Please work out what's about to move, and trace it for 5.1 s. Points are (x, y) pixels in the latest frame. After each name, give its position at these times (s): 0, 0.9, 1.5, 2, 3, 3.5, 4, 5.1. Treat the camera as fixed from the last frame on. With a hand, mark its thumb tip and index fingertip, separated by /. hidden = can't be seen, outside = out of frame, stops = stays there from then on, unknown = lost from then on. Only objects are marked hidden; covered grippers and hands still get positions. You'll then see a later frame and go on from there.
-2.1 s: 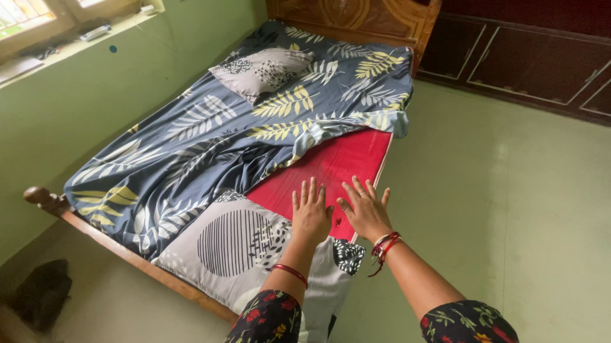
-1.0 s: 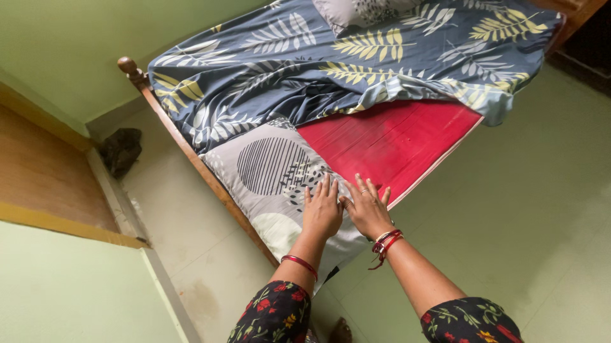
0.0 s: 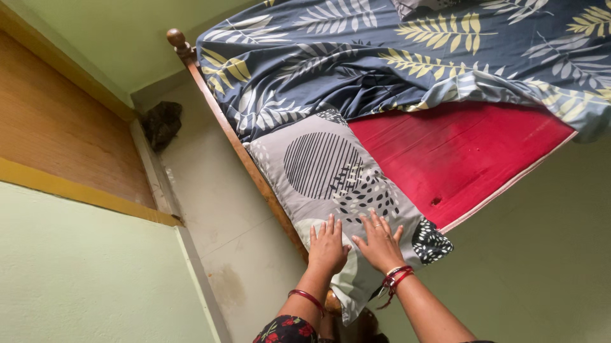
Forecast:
grey patterned pillow with striped circle: (339, 197) (339, 197) (339, 197) (339, 197) (345, 192) (368, 168) (433, 139) (390, 178)
left hand: (350, 247)/(337, 219) (339, 246)/(324, 222) (334, 226)/(315, 205) (338, 231)/(310, 210) (339, 218)/(332, 232) (362, 166)/(359, 171) (384, 98)/(403, 95) (362, 128)/(354, 100)
right hand: (354, 239)/(363, 216) (338, 226)/(345, 205) (329, 214)/(335, 194) (352, 201)/(369, 187) (355, 208)/(361, 188) (388, 170)/(385, 159) (508, 101)/(473, 62) (372, 112)/(364, 92)

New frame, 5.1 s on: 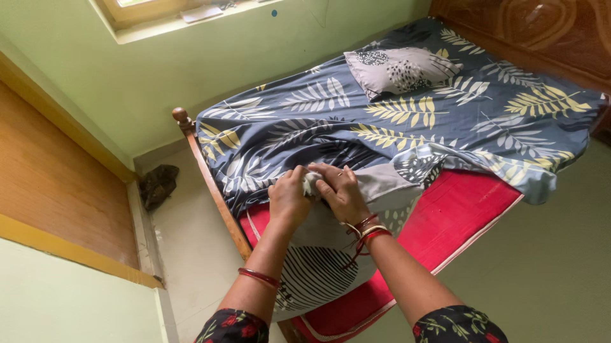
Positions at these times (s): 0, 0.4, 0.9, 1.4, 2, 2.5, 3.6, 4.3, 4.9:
grey patterned pillow with striped circle: (334, 238) (321, 233) (324, 236) (319, 236) (337, 185) (344, 207) (343, 203) (341, 207) (358, 190)
left hand: (314, 196)/(306, 173) (292, 197)/(289, 178) (301, 201)/(294, 179) (297, 188)/(291, 176) (301, 99)/(300, 113) (330, 182)/(325, 168) (323, 184)/(315, 173) (322, 196)/(313, 179) (351, 165)/(344, 157)
right hand: (318, 183)/(313, 168) (361, 151)/(370, 143) (359, 147)/(377, 146) (346, 217)/(341, 175) (366, 171)/(363, 145) (343, 187)/(335, 159) (376, 182)/(374, 148) (368, 193)/(363, 141) (392, 175)/(446, 133)

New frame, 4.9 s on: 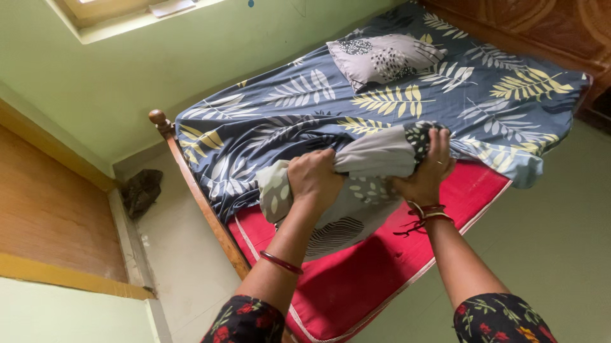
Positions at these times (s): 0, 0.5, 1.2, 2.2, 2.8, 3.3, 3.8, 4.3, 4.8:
grey patterned pillow with striped circle: (348, 195) (364, 198) (332, 240) (392, 235) (403, 218) (441, 209) (481, 220) (581, 240) outside
left hand: (339, 172)/(332, 164) (331, 193)/(314, 157) (316, 226)/(301, 205) (397, 158)/(369, 169) (424, 156)/(391, 167) (475, 163)/(436, 165) (538, 185)/(497, 177) outside outside
right hand: (383, 177)/(437, 132) (392, 152)/(394, 147) (331, 204)/(332, 178) (387, 213)/(411, 181) (405, 205)/(420, 200) (455, 205)/(467, 202) (506, 214)/(517, 214) outside outside

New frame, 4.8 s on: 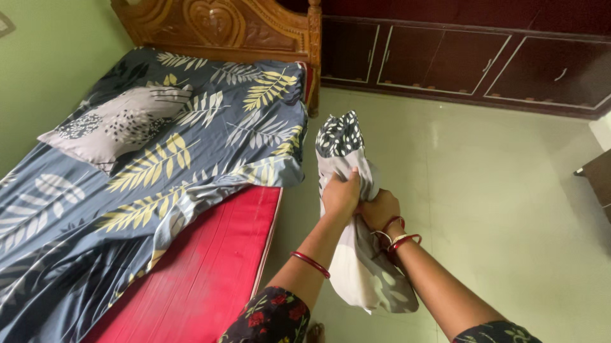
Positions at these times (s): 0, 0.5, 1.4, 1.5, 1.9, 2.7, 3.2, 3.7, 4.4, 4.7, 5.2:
grey patterned pillow with striped circle: (358, 224) (363, 187) (384, 160) (388, 155) (395, 142) (390, 113) (422, 103) (445, 93) (436, 70) (437, 64) (438, 64)
left hand: (356, 169)/(342, 175) (357, 144)/(328, 115) (380, 144)/(378, 130) (386, 142)/(383, 129) (394, 126)/(391, 116) (392, 104)/(390, 96) (423, 93)/(420, 88) (445, 84)/(443, 78) (438, 64)/(437, 58) (440, 57)/(438, 52) (438, 57)/(434, 52)
right hand: (352, 207)/(366, 198) (367, 174)/(384, 166) (390, 142)/(388, 135) (394, 140)/(395, 131) (401, 127)/(399, 112) (395, 103)/(399, 99) (427, 94)/(428, 91) (449, 82)/(452, 79) (438, 63)/(443, 63) (439, 55)/(442, 56) (440, 53)/(440, 54)

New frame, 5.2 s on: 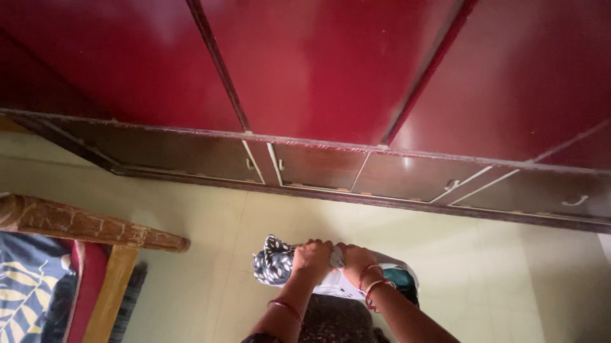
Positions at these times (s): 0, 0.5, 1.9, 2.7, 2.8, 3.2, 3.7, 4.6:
grey patterned pillow with striped circle: (336, 276) (331, 244) (328, 190) (320, 191) stops
left hand: (335, 267)/(328, 249) (327, 229)/(324, 219) (313, 202)/(318, 175) (299, 218)/(292, 187) (292, 220)/(283, 190) (255, 235)/(235, 211) (162, 333)/(115, 324) outside
right hand: (338, 260)/(341, 252) (336, 227)/(335, 223) (331, 188)/(332, 162) (317, 204)/(316, 181) (315, 202)/(312, 179) (268, 219)/(254, 198) (183, 307)/(157, 287) outside

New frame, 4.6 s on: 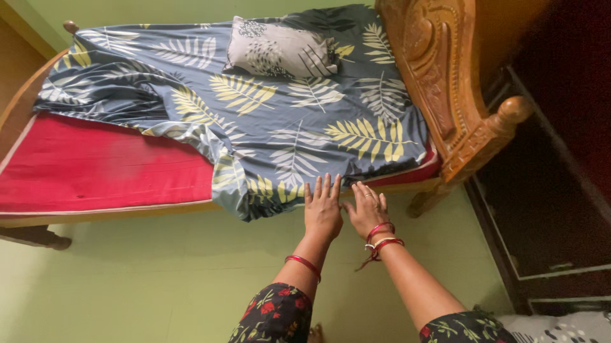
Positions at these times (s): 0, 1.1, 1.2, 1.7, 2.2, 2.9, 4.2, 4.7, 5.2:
left hand: (340, 205)/(337, 176) (319, 165)/(308, 141) (320, 162)/(308, 137) (286, 143)/(264, 123) (220, 164)/(196, 148) (142, 174)/(113, 165) (14, 221)/outside outside outside
right hand: (344, 205)/(355, 186) (326, 159)/(336, 141) (326, 158)/(336, 138) (299, 142)/(307, 120) (226, 159)/(234, 137) (148, 176)/(154, 153) (22, 224)/(22, 197) outside outside

